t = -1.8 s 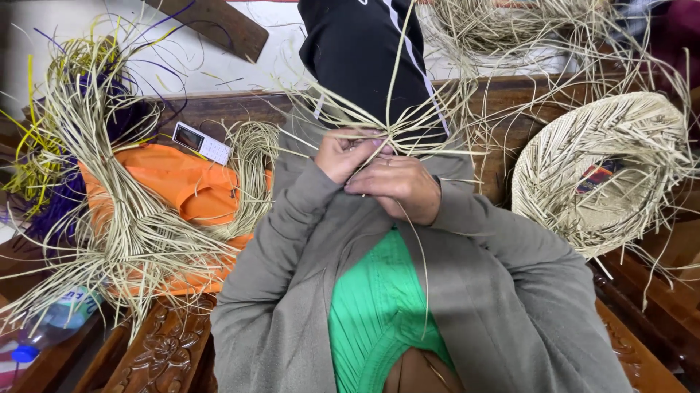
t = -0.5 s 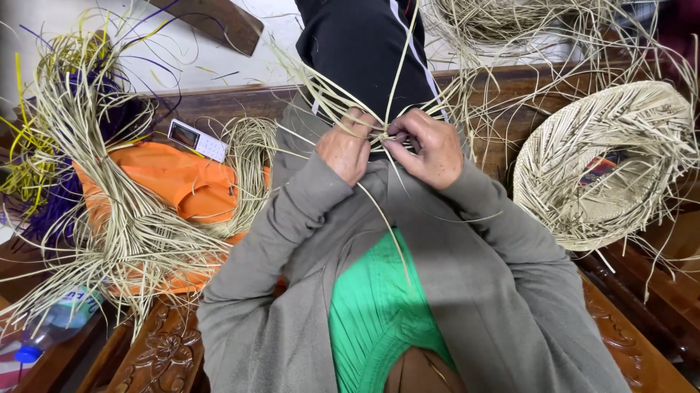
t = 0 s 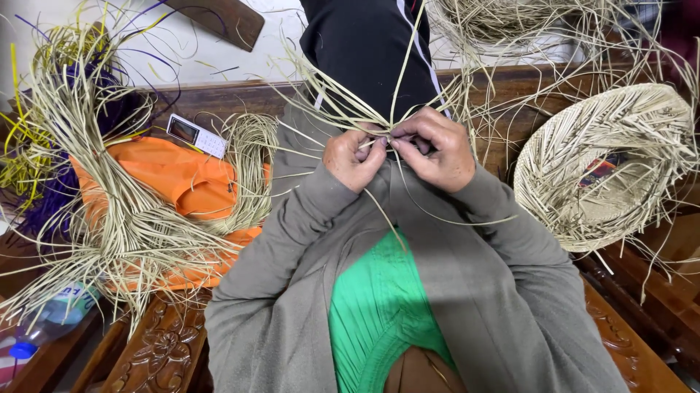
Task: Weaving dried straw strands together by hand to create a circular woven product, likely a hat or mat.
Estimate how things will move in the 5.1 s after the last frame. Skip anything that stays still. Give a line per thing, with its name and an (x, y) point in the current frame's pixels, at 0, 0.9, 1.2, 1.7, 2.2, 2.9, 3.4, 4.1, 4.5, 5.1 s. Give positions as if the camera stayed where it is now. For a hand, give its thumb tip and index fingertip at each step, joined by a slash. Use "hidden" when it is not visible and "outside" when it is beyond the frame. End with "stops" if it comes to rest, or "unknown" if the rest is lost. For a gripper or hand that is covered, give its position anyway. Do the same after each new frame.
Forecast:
left hand: (382, 142)/(382, 144) (387, 129)/(385, 118) (390, 129)/(386, 121) (391, 132)/(390, 120) (384, 129)/(383, 127) (384, 132)/(385, 127) (390, 131)/(392, 125) (388, 128)/(380, 144) (396, 130)/(394, 125) (391, 131)/(388, 131)
right hand: (392, 136)/(392, 133) (399, 148)/(397, 147) (399, 153)/(398, 153) (403, 157)/(407, 159) (409, 143)/(408, 134) (396, 145)/(401, 143) (393, 123)/(386, 123) (385, 126)/(389, 122) (399, 147)/(401, 145) (690, 211)/outside

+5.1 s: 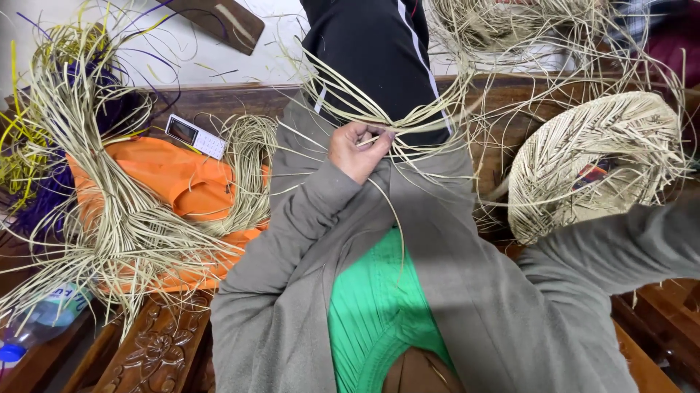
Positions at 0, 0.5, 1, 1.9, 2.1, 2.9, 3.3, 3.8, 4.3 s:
right hand: (677, 211)/outside (395, 141)/(388, 131) (429, 166)/(432, 169) (403, 133)/(404, 128) (413, 138)/(417, 134) (398, 156)/(399, 147) (398, 151)/(402, 148) (404, 145)/(400, 132) (383, 137)/(387, 133)

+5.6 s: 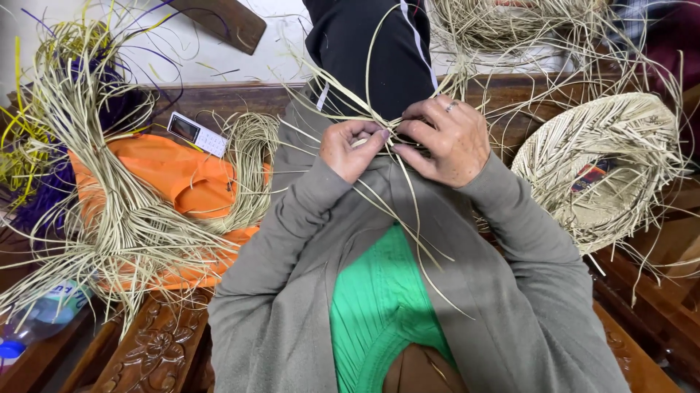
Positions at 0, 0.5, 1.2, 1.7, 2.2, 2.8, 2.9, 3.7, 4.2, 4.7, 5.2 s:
left hand: (383, 132)/(383, 130) (393, 126)/(390, 124) (278, 92)/(264, 80) (413, 148)/(410, 140) (226, 91)/(240, 96) (399, 174)/(414, 155) (393, 162)/(408, 156) (335, 105)/(365, 116) (311, 97)/(347, 106) (298, 89)/(335, 85) (150, 128)/(138, 71)
right hand: (394, 144)/(399, 130) (407, 158)/(409, 135) (391, 151)/(408, 93) (395, 160)/(396, 104) (431, 141)/(430, 138) (398, 210)/(401, 206) (398, 219)/(401, 213) (430, 226)/(434, 220) (455, 240)/(464, 235) (489, 226)/(483, 224) (496, 125)/(497, 123)

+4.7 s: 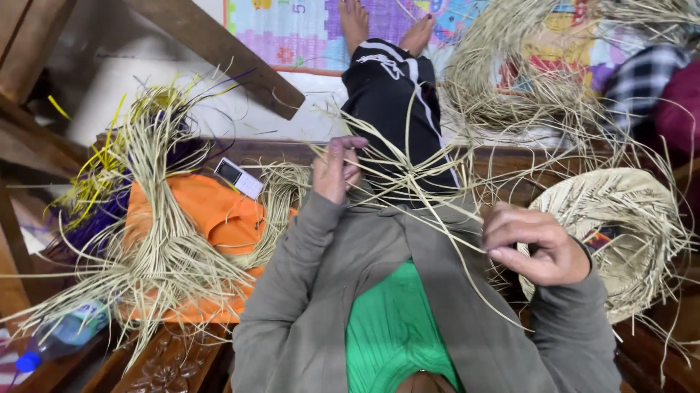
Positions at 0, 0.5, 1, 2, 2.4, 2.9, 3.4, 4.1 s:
left hand: (335, 140)/(363, 140) (236, 151)/(233, 114) (400, 178)/(395, 164) (406, 178)/(401, 178) stops
right hand: (488, 252)/(484, 251) (492, 173)/(493, 171) (429, 173)/(429, 173) (416, 171)/(419, 172) (413, 173)/(416, 175) (411, 187)/(411, 173) (418, 181)/(419, 165) (413, 182)/(413, 180)

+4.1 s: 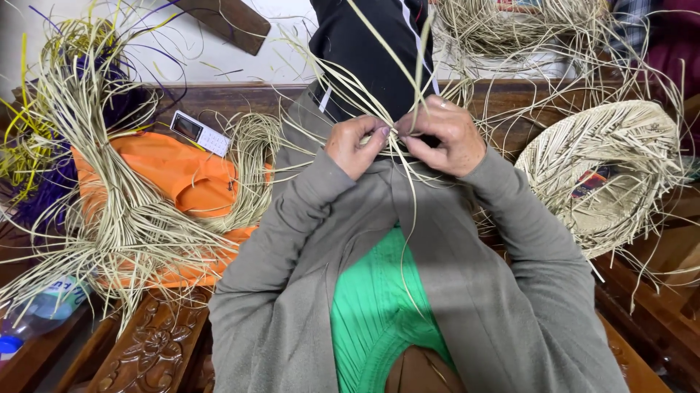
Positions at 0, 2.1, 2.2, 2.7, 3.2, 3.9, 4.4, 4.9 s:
left hand: (386, 129)/(388, 133) (391, 125)/(384, 132) (391, 127)/(385, 130) (395, 129)/(391, 131) (384, 136)/(388, 127) (383, 129)/(387, 122) (381, 137)/(383, 131) (390, 141)/(382, 147)
right hand: (399, 137)/(399, 134) (608, 88)/(597, 91) (498, 116)/(496, 110) (400, 126)/(406, 125) (361, 197)/(356, 187) (395, 153)/(395, 143) (392, 148)/(395, 146) (390, 143)/(386, 135)

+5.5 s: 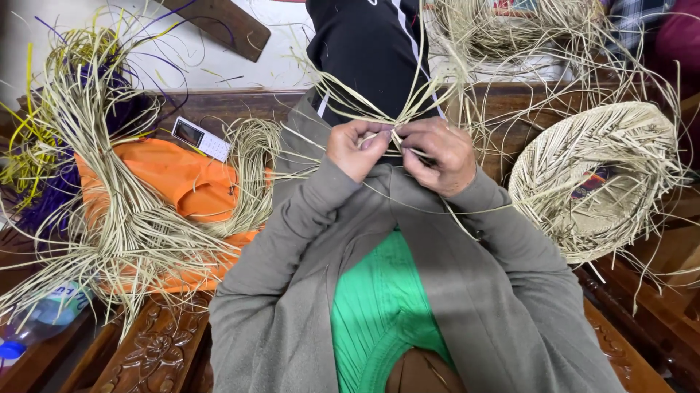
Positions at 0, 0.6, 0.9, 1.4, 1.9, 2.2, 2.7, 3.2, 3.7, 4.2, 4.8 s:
straw weaving with loose radiating strands: (395, 129) (392, 126) (395, 129) (400, 133) (399, 134) (402, 135) (403, 136) (417, 135) (409, 134) (397, 128) (398, 135)
left hand: (389, 134)/(392, 130) (389, 131)/(389, 125) (393, 135)/(393, 128) (396, 135)/(397, 129) (398, 135)/(397, 129) (397, 137)/(397, 131) (403, 141)/(402, 138) (409, 138)/(410, 134) (402, 132)/(404, 130) (396, 126)/(394, 129) (401, 135)/(399, 133)
right hand: (400, 146)/(400, 146) (409, 162)/(412, 161) (411, 144)/(407, 142) (404, 149)/(402, 138) (400, 140)/(404, 138) (402, 143)/(406, 143) (408, 136)/(408, 132) (432, 157)/(439, 140) (419, 153)/(416, 147) (644, 192)/(648, 213) (399, 143)/(401, 130)

